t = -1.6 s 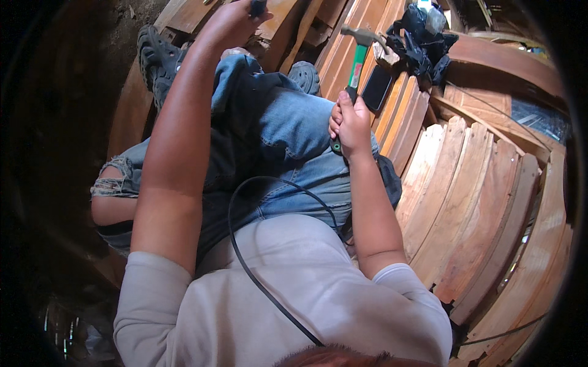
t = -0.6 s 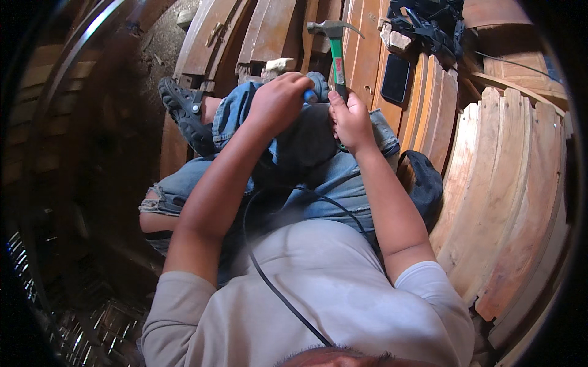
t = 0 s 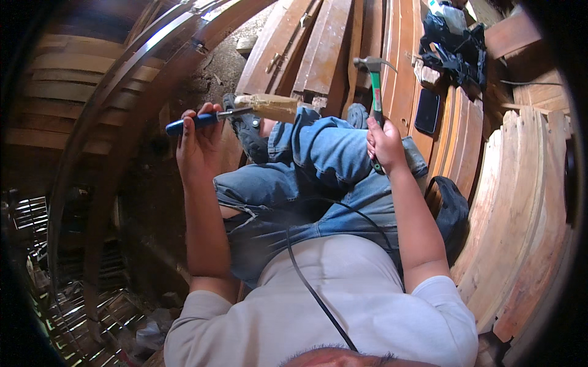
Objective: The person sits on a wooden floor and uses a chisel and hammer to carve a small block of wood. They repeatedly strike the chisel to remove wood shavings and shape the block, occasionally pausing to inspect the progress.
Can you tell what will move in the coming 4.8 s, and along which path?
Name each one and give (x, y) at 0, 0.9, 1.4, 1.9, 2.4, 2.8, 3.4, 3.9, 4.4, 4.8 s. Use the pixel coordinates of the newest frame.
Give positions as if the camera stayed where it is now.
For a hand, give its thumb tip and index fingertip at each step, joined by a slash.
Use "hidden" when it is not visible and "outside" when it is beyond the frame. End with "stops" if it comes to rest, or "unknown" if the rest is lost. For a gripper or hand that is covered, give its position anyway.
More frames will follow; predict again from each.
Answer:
green-handled claw hammer: (378, 103) (477, 144) (458, 153) stops
blue-handled chisel: (215, 117) (212, 153) (239, 171) (301, 173) (312, 176) (314, 177) (376, 124) (358, 78) (355, 97) (289, 163)
small wood block: (268, 106) (241, 173) (263, 170) (275, 133) (279, 140) (278, 145) (268, 148) (273, 162) (251, 149) (275, 152)
wood splinter: hidden hidden hidden hidden hidden hidden (293, 121) (323, 99) (369, 85) (369, 85)
left hand: (184, 121)/(192, 113) (203, 140)/(201, 140) (261, 170)/(241, 157) (309, 199)/(309, 185) (298, 169)/(292, 132) (293, 174)/(283, 133) (276, 180)/(284, 147) (258, 198)/(297, 163) (232, 152)/(276, 139) (274, 164)/(290, 158)
right hand: (371, 117)/(370, 127) (473, 157)/(479, 161) (377, 137)/(382, 131) (307, 161)/(296, 163) (306, 182)/(304, 184) (310, 182)/(311, 193) (348, 140)/(358, 136) (332, 87)/(337, 90) (339, 101)/(343, 105) (288, 166)/(279, 153)

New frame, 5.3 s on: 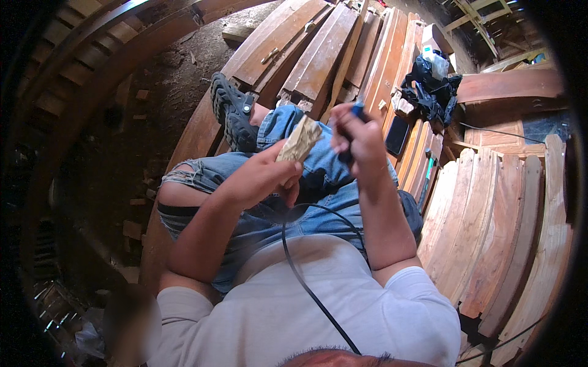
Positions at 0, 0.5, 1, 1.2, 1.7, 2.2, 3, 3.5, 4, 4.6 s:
blue-handled chisel: (358, 108) (334, 132) (453, 101) (400, 87) (316, 135) (344, 102) (382, 110) (309, 144) (304, 149) (404, 98)
small wood block: (299, 143) (290, 138) (277, 134) (281, 137) (291, 142) (291, 145) (260, 129) (273, 132) (278, 133) (271, 134)
left hand: (299, 167)/(305, 156) (296, 160)/(299, 137) (283, 161)/(285, 131) (288, 164)/(288, 134) (298, 165)/(298, 138) (289, 180)/(297, 151) (243, 123)/(276, 124) (271, 141)/(274, 123) (284, 155)/(282, 123) (254, 133)/(288, 135)
right hand: (339, 110)/(334, 113) (304, 142)/(314, 135) (432, 86)/(428, 82) (371, 87)/(379, 80) (303, 138)/(306, 121) (330, 109)/(331, 114) (367, 108)/(367, 107) (282, 156)/(289, 140) (288, 155)/(293, 139) (384, 99)/(387, 101)

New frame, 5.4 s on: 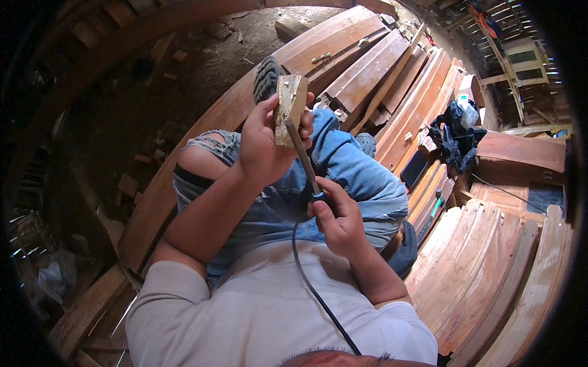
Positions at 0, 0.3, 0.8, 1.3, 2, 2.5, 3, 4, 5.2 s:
blue-handled chisel: (317, 193) (318, 199) (320, 198) (317, 198) (310, 197) (310, 197) (309, 190) (352, 156) (369, 157)
small wood block: (290, 110) (283, 107) (282, 107) (282, 105) (274, 101) (269, 99) (268, 97) (320, 129) (322, 145)
left hand: (274, 95)/(312, 98) (265, 90)/(304, 92) (261, 92)/(298, 93) (264, 95)/(294, 92) (258, 94)/(283, 85) (250, 98)/(275, 84) (247, 92)/(275, 80) (313, 119)/(331, 118) (313, 120)/(340, 138)
right hand: (315, 203)/(315, 178) (316, 209)/(314, 185) (318, 205)/(316, 178) (315, 204)/(311, 178) (310, 202)/(304, 178) (313, 198)/(299, 179) (316, 190)/(295, 174) (325, 156)/(336, 152) (355, 146)/(358, 143)

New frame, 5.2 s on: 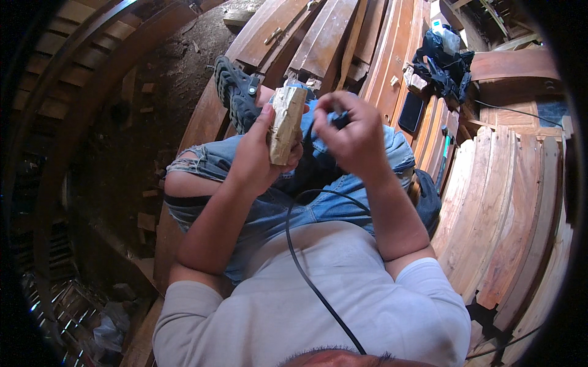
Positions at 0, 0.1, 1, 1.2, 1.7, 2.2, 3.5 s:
blue-handled chisel: (338, 119) (373, 92) (328, 126) (327, 126) (331, 122) (344, 121) (342, 101)
small wood block: (286, 125) (282, 122) (285, 120) (289, 122) (293, 120) (305, 119) (311, 82)
left hand: (266, 104)/(303, 110) (263, 101)/(304, 107) (263, 106)/(297, 116) (268, 107)/(299, 114) (273, 104)/(307, 115) (290, 118)/(306, 106) (318, 83)/(312, 74)
right hand: (317, 113)/(321, 109) (351, 89)/(350, 80) (301, 131)/(307, 125) (303, 133)/(311, 126) (308, 129)/(316, 123) (321, 128)/(321, 125) (344, 111)/(338, 97)

